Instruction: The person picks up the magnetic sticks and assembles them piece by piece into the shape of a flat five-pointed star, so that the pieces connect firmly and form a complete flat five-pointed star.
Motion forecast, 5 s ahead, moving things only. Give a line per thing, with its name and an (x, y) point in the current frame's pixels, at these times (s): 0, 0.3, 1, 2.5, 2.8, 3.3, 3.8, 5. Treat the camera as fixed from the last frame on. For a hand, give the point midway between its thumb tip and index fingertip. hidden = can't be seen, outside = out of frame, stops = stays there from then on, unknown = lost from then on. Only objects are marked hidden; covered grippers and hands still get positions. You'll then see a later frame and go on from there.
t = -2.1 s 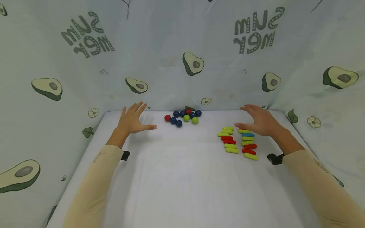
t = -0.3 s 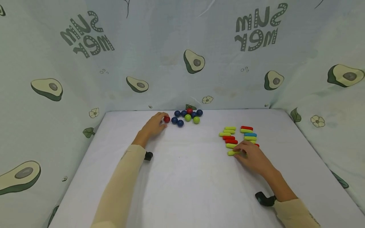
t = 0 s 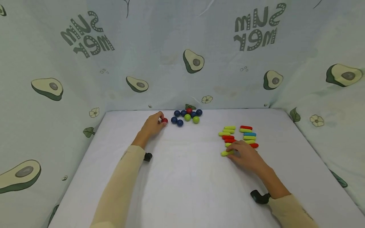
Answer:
red magnetic ball: (165, 120) (166, 129) (182, 149) (176, 153) (176, 153) (175, 151) (175, 159) (174, 162)
yellow-green magnetic stick: (227, 153) (221, 153) (201, 151) (184, 153) (184, 153) (183, 150) (182, 149) (179, 154)
green magnetic ball: (196, 120) (196, 120) (196, 120) (196, 120) (196, 119) (199, 128) (192, 142) (185, 146)
left hand: (171, 121) (173, 129) (191, 152) (191, 156) (191, 156) (191, 151) (191, 150) (192, 147)
right hand: (235, 156) (228, 156) (207, 153) (203, 121) (203, 119) (204, 129) (199, 144) (227, 143)

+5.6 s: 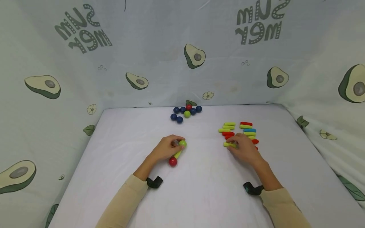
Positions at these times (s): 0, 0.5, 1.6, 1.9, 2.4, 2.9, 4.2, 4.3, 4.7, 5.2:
yellow-green magnetic stick: (178, 154) (179, 153) (177, 158) (174, 156) stops
green magnetic ball: (182, 144) (183, 142) (178, 146) (177, 144) (173, 143) stops
yellow-green magnetic stick: (230, 145) (215, 142) (188, 144) (188, 142) (182, 140) (181, 140) stops
dark blue magnetic ball: (180, 120) (180, 120) (180, 120) (180, 120) (180, 120) (180, 120) (180, 120) (179, 118) (183, 122) (188, 128)
right hand: (235, 146) (220, 144) (193, 145) (202, 142) (237, 144) (257, 152) (187, 118) (186, 118) (191, 123) (194, 130)

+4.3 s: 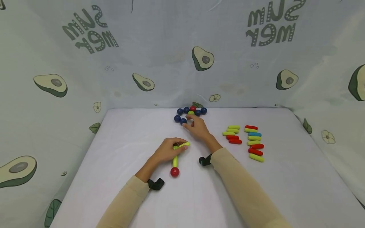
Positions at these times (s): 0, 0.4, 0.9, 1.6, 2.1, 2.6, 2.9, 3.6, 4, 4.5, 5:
red magnetic ball: (175, 172) (175, 172) (174, 171) (175, 174) (175, 177) (170, 178) (169, 179) (170, 178) (171, 179) (178, 179) (179, 181)
yellow-green magnetic stick: (175, 161) (175, 161) (174, 161) (174, 164) (172, 165) (167, 167) (165, 168) (166, 167) (167, 168) (170, 170) (171, 173)
green magnetic ball: (175, 148) (175, 147) (175, 148) hidden hidden (164, 159) (163, 159) (163, 158) (163, 158) (162, 162) (162, 165)
yellow-green magnetic stick: (184, 145) (184, 145) (183, 145) (183, 145) (178, 145) (172, 146) (171, 148) (169, 152) (169, 153) (167, 152) (165, 158)
dark blue magnetic ball: (184, 122) (187, 125) (192, 132) (190, 141) (182, 142) (175, 142) (174, 142) (175, 141) (175, 142) (168, 143) (167, 144)
red magnetic stick: (235, 141) (235, 141) (235, 141) (235, 141) (235, 141) (226, 144) (222, 146) (190, 146) (184, 145) (177, 143) (177, 145)
left hand: (194, 146) (194, 146) (193, 145) (194, 144) (189, 144) (185, 145) (184, 144) (185, 143) (185, 143) (185, 146) (184, 148)
right hand: (191, 121) (196, 127) (198, 133) (197, 143) (209, 141) (235, 146) (229, 148) (196, 147) (190, 147) (185, 144) (189, 120)

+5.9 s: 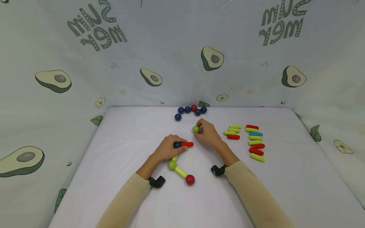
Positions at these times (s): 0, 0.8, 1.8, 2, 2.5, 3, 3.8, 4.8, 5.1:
green magnetic ball: (172, 165) (172, 166) (173, 174) (173, 175) (173, 175) (173, 175) (172, 176) stops
yellow-green magnetic stick: (174, 158) (174, 159) (172, 164) (172, 164) (172, 164) (172, 164) (169, 166) (165, 166) (166, 166)
dark blue magnetic ball: (177, 145) (177, 145) hidden hidden hidden hidden hidden (160, 158) (161, 158)
red magnetic stick: (188, 144) (186, 143) (180, 145) (180, 146) (180, 145) (180, 145) (177, 145) hidden hidden
green magnetic ball: (196, 129) (195, 142) (188, 142) (188, 143) (188, 143) (188, 142) (182, 142) (175, 141) (176, 141)
red magnetic stick: (233, 137) (233, 137) (233, 137) (233, 138) (225, 141) (199, 147) (192, 144) (185, 143) (185, 142)
dark blue magnetic ball: (178, 117) (178, 117) (178, 117) (178, 117) (178, 117) (178, 117) (178, 117) (183, 121) (194, 130)
right hand: (202, 130) (201, 143) (240, 137) (243, 139) (232, 143) (205, 148) (197, 144) (187, 122) (200, 131)

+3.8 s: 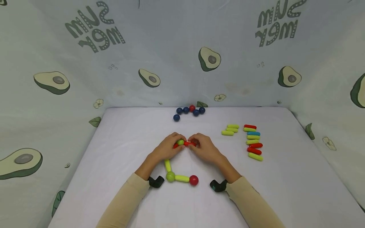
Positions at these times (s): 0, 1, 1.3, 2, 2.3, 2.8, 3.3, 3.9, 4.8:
green magnetic ball: (171, 177) (169, 177) (169, 177) (170, 177) (170, 177) (170, 177) (169, 179) (169, 180) (175, 184)
yellow-green magnetic stick: (168, 166) (164, 166) (165, 166) (165, 166) (165, 166) (165, 166) (164, 168) (164, 169) (167, 175)
dark blue magnetic ball: hidden (159, 159) (160, 158) (160, 159) (160, 159) (160, 159) (159, 160) (159, 161) (160, 167)
green magnetic ball: (181, 142) (174, 141) (174, 141) (175, 142) (175, 142) (175, 142) (174, 145) (174, 146) (172, 149)
red magnetic stick: (190, 144) (183, 143) (184, 142) (184, 142) (184, 144) (184, 144) (183, 145) (183, 146) (180, 147)
dark blue magnetic ball: (176, 118) (181, 121) (192, 130) (194, 144) (194, 145) (194, 145) (193, 146) (193, 147) (189, 146)
yellow-green magnetic stick: (228, 133) (228, 133) (228, 133) (228, 133) (228, 133) (227, 135) (216, 147) (197, 154) (196, 154)
right hand: (195, 144) (186, 122) (198, 131) (200, 145) (215, 137) (235, 135) (223, 148) (203, 156) (198, 178)

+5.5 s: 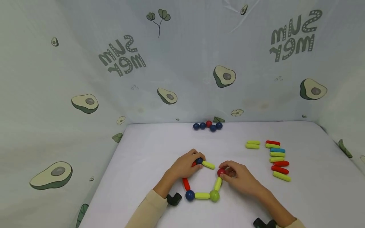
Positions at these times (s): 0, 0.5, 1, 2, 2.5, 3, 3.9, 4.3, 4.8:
red magnetic ball: (221, 173) (219, 167) (219, 167) (221, 165) (220, 165) (222, 166) (214, 158) stops
yellow-green magnetic stick: (218, 184) (218, 179) (218, 179) (218, 176) (218, 175) (220, 176) (216, 168) stops
green magnetic ball: (214, 196) (217, 191) (216, 191) (216, 187) (216, 186) (217, 188) (217, 179) stops
yellow-green magnetic stick: (202, 196) (205, 193) (205, 192) (204, 186) (204, 185) (205, 187) (206, 182) stops
dark blue magnetic ball: (190, 195) (193, 194) (193, 193) (192, 186) (192, 184) (193, 186) stops
red magnetic stick: (186, 184) (188, 183) (189, 183) (190, 175) stops
red magnetic stick: (194, 164) (194, 162) (195, 161) (196, 159) (195, 158) (196, 159) (190, 159) stops
dark blue magnetic ball: (199, 161) (199, 158) (200, 158) (203, 154) (203, 153) (204, 154) (195, 152) stops
yellow-green magnetic stick: (209, 165) (209, 161) (209, 162) (212, 160) (212, 159) (213, 160) (204, 156) stops
yellow-green magnetic stick: (253, 146) (253, 146) (253, 146) (253, 146) (253, 146) (253, 146) (243, 156) (231, 172) (227, 177)
left hand: (210, 164) (212, 161) (212, 160) (203, 161) (200, 163) (199, 166) (201, 157) stops
right hand: (226, 172) (228, 167) (225, 168) (227, 166) (227, 165) (246, 155) (248, 159) (235, 176) (235, 171)

